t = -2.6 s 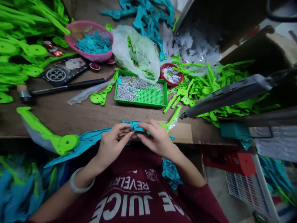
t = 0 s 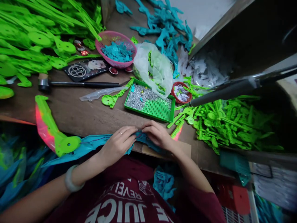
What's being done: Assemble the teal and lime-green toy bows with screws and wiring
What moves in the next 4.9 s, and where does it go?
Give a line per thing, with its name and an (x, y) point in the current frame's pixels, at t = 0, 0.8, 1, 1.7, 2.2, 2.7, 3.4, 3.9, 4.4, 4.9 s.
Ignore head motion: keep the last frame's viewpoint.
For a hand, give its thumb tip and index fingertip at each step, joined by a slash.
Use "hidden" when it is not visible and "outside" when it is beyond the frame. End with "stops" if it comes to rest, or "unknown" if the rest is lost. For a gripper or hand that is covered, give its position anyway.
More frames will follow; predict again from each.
left hand: (134, 141)/(138, 138) (134, 137)/(134, 136) (130, 138)/(135, 135) (132, 140)/(132, 135) (131, 141)/(132, 138) (130, 144)/(133, 144) (132, 145)/(133, 143) (134, 143)/(140, 136) stops
right hand: (147, 134)/(141, 134) (144, 128)/(142, 128) (143, 129)/(142, 128) (142, 127)/(139, 128) (141, 128)/(141, 130) (140, 130)/(137, 132) (141, 130)/(139, 131) (137, 131)/(137, 132) stops

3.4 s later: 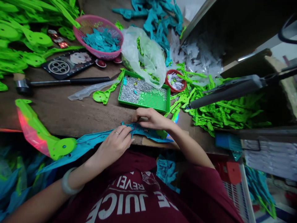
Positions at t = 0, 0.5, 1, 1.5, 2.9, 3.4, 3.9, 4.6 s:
teal toy bow body with lime-green limbs: (132, 129) (131, 127) (134, 127) (136, 130) (131, 128) (127, 129) (124, 129) (129, 130)
left hand: (131, 139)/(132, 136) (133, 136)/(138, 130) (133, 135)/(137, 133) (136, 132)/(138, 132) (131, 139)/(136, 131) (133, 139)/(134, 136) (130, 140)/(133, 136) (130, 139)/(131, 132)
right hand: (139, 123)/(136, 125) (135, 124)/(135, 126) (135, 123)/(135, 124) (134, 123)/(134, 124) (140, 126)/(138, 129) (134, 126)/(134, 129) (129, 128)/(132, 130) (140, 127)/(137, 126)

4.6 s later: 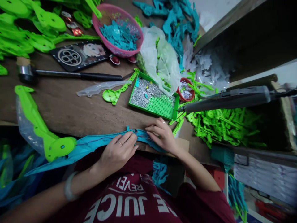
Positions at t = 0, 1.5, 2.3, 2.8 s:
left hand: (137, 145)/(138, 138) (138, 141)/(142, 134) stops
right hand: (148, 134)/(145, 133) (145, 133)/(143, 135) (152, 139)/(150, 139) (151, 138)/(148, 140)

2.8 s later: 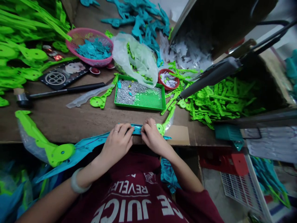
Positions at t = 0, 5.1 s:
left hand: (130, 136)/(134, 128) (140, 137)/(141, 128)

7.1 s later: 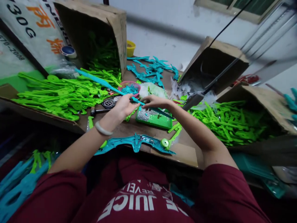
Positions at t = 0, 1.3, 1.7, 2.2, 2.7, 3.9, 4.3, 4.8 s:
teal toy bow body with lime-green limbs: (136, 140) (136, 140) (136, 140) (143, 140) (147, 139) (142, 143) (139, 137) (146, 140)
teal bow cover shell: (132, 98) (142, 134) (144, 136) (146, 135) (149, 135) (141, 139) (138, 136) (146, 138)
left hand: (135, 92)/(137, 90) (101, 151)/(104, 148) (98, 147)/(101, 146) (104, 142)/(109, 140) (109, 145)/(110, 142) (114, 146)/(111, 145) (115, 150)/(113, 146) (110, 145)/(107, 144)
right hand: (142, 108)/(138, 104) (150, 138)/(147, 130) (150, 139)/(148, 132) (155, 140)/(152, 132) (154, 139)/(155, 133) (118, 149)/(113, 134) (118, 150)/(111, 132) (121, 151)/(113, 130)

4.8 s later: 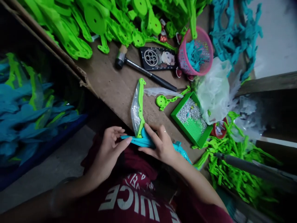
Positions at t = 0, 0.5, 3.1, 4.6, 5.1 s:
teal toy bow body with lime-green limbs: (171, 147) (173, 154) (173, 154) (176, 154) (183, 157)
teal bow cover shell: (171, 144) (175, 151) (175, 151) (177, 150) (184, 153)
gray electric screwdriver: (262, 172) (262, 172) outside (239, 222) (257, 219)
left hand: (130, 138)/(124, 130) (138, 154)/(132, 151) (204, 159)/(203, 151) (172, 161)/(182, 161) (184, 162)/(188, 159)
right hand: (140, 152)/(147, 124) (255, 188)/(294, 188) (279, 169)/(290, 161) (225, 195)/(215, 196) (240, 192)/(228, 185)

